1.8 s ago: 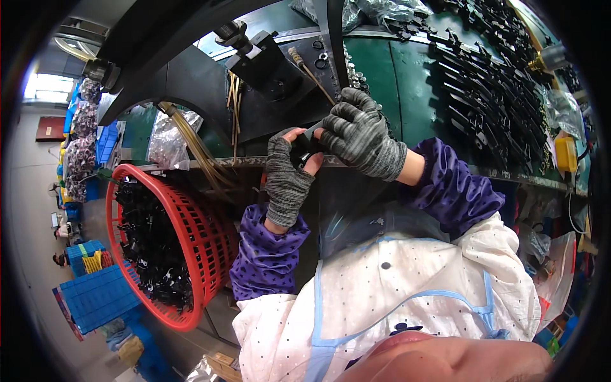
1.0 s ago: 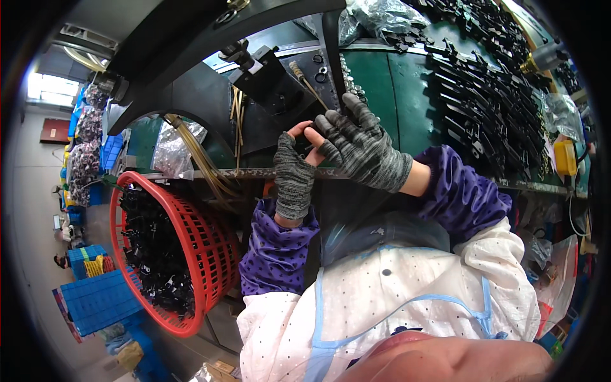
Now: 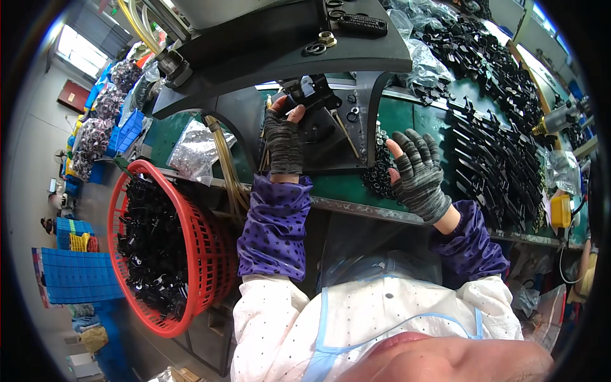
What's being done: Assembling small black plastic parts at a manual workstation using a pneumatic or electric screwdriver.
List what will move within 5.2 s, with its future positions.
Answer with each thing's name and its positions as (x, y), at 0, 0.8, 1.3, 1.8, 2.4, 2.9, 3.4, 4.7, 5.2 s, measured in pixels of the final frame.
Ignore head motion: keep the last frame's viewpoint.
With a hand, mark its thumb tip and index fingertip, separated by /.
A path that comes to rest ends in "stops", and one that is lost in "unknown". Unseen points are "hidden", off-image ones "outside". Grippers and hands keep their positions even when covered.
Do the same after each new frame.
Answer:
black plastic lever part: (310, 94) (347, 161) (435, 93) hidden hidden hidden hidden hidden hidden
black plastic lever part: hidden hidden hidden hidden hidden hidden (246, 203) (328, 178) (345, 180)
left hand: (301, 107)/(286, 98) (331, 175)/(332, 153) (312, 190)/(313, 175) (211, 221)/(210, 213) (151, 227)/(143, 221) (138, 213)/(134, 211) (217, 192)/(223, 186) (319, 192)/(309, 174) (348, 187)/(339, 165)
right hand: (397, 167)/(390, 139) (360, 163)/(353, 145) (420, 112)/(415, 99) (403, 118)/(404, 114) (390, 136)/(382, 129) (406, 152)/(399, 139) (401, 169)/(400, 161) (392, 182)/(388, 174) (362, 179)/(359, 168)

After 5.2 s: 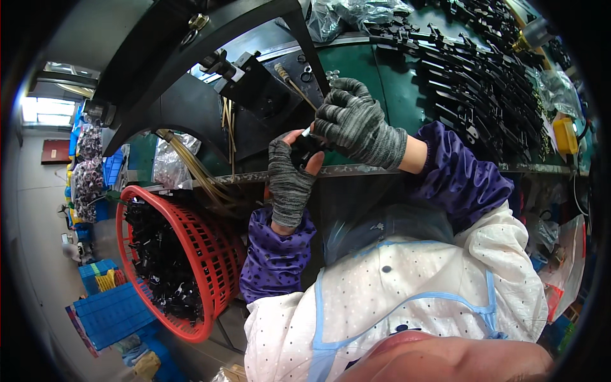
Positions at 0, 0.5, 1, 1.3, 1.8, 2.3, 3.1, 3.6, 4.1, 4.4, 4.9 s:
black plastic lever part: (307, 146) (309, 136) (272, 95) (245, 76) (243, 75) (272, 95) (409, 53) (405, 65) stops
left hand: (316, 152)/(299, 132) (319, 147)/(301, 130) (280, 115)/(260, 98) (243, 90)/(229, 82) (245, 88)/(231, 81) (264, 112)/(251, 101) (151, 170)/(143, 167) (168, 185)/(162, 181) (174, 208)/(169, 204) (184, 196)/(180, 191) (191, 213)/(187, 207)
right hand: (326, 140)/(318, 129) (320, 133)/(308, 114) (329, 118)/(300, 94) (358, 114)/(335, 88) (361, 108)/(340, 85) (324, 122)/(299, 105) (376, 83)/(375, 72) (357, 106)/(350, 87) (380, 96)/(368, 86) (373, 125)/(374, 118) (384, 148)/(377, 137)

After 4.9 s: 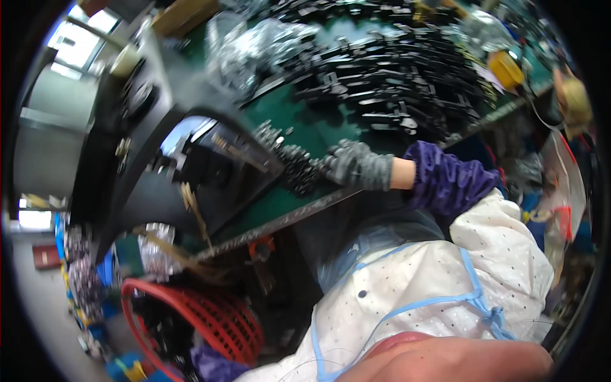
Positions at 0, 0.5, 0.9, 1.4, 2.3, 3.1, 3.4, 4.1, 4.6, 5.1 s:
black plastic lever part: hidden (203, 338) (195, 283) (257, 204) (219, 179) (188, 154) (188, 155) (266, 171) (327, 96) hidden
left hand: (192, 289)/(186, 285) (206, 341)/(197, 341) (195, 289)/(183, 280) (276, 200)/(254, 193) (235, 180)/(218, 170) (191, 165)/(182, 165) (192, 165)/(183, 164) (257, 190)/(252, 173) (252, 201)/(247, 191) (178, 315)/(172, 311)
right hand: (337, 174)/(327, 166) (334, 159)/(326, 155) (342, 149)/(335, 147) (280, 193)/(269, 189) (266, 182)/(233, 177) (304, 151)/(276, 140) (306, 149)/(277, 138) (286, 164)/(271, 143) (325, 110)/(314, 96) (298, 137)/(301, 123)

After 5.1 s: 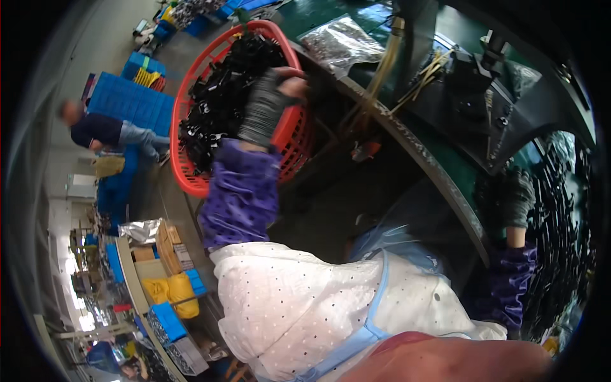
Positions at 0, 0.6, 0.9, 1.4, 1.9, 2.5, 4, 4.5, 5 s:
black plastic lever part: hidden hidden (232, 121) (441, 136) (463, 161) (441, 150) (490, 148) (487, 79) (488, 76)
left hand: (301, 84)/(299, 75) (251, 151)/(246, 135) (237, 126)/(232, 117) (432, 133)/(439, 120) (447, 171)/(480, 152) (431, 157)/(427, 137) (484, 161)/(486, 138) (477, 78)/(466, 64) (478, 77)/(467, 62)
right hand: (503, 174)/(513, 174) (514, 182)/(520, 178) (522, 184)/(520, 172) (515, 183)/(517, 176) (495, 181)/(503, 165) (499, 200)/(501, 197) (489, 175)/(496, 149) (520, 196)/(533, 170) (520, 197)/(533, 173)

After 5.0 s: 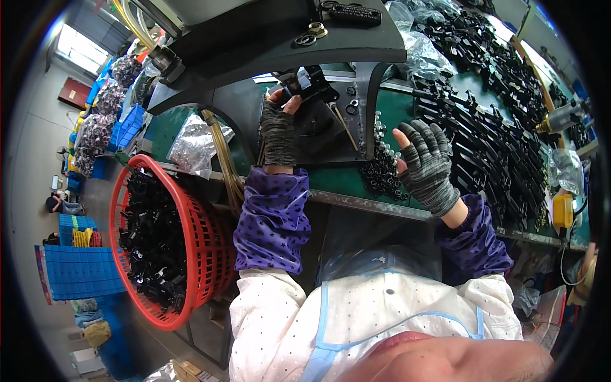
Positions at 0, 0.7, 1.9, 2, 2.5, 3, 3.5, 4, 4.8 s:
black plastic lever part: (307, 85) (344, 141) hidden hidden hidden hidden hidden (441, 158) (441, 158)
black plastic lever part: hidden hidden hidden hidden hidden (138, 211) (300, 180) (321, 182) (337, 176)
left hand: (297, 97)/(285, 89) (336, 147)/(329, 133) (179, 201)/(177, 193) (144, 228)/(142, 225) (182, 217)/(174, 210) (137, 210)/(141, 208) (292, 171)/(286, 174) (314, 199)/(313, 177) (340, 187)/(330, 170)
right hand: (406, 155)/(396, 129) (373, 159)/(360, 145) (415, 159)/(413, 152) (410, 158)/(409, 149) (413, 159)/(413, 147) (420, 162)/(416, 153) (409, 178)/(406, 169) (393, 172)/(387, 158) (356, 191)/(355, 174)

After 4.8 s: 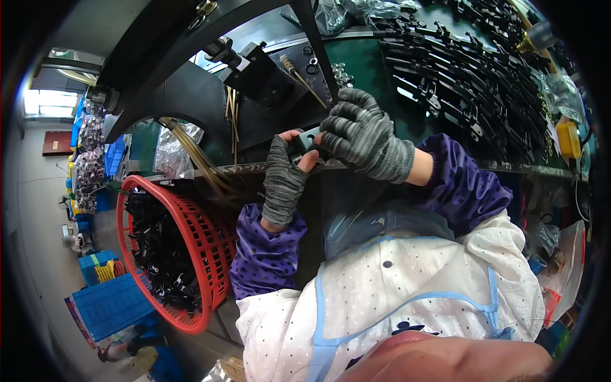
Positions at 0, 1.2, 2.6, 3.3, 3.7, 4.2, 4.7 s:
black plastic lever part: (307, 142) (307, 124) (254, 59) (252, 60) (268, 77) (399, 140) (426, 112)
left hand: (315, 153)/(302, 138) (314, 130)/(305, 115) (241, 74)/(230, 77) (239, 76)/(228, 78) (266, 96)/(246, 93) (389, 135)/(387, 123) (395, 139)/(398, 118)
right hand: (330, 152)/(323, 136) (320, 155)/(302, 128) (372, 129)/(362, 107) (371, 128)/(362, 108) (372, 131)/(362, 107) (405, 151)/(402, 131) (415, 151)/(413, 132)

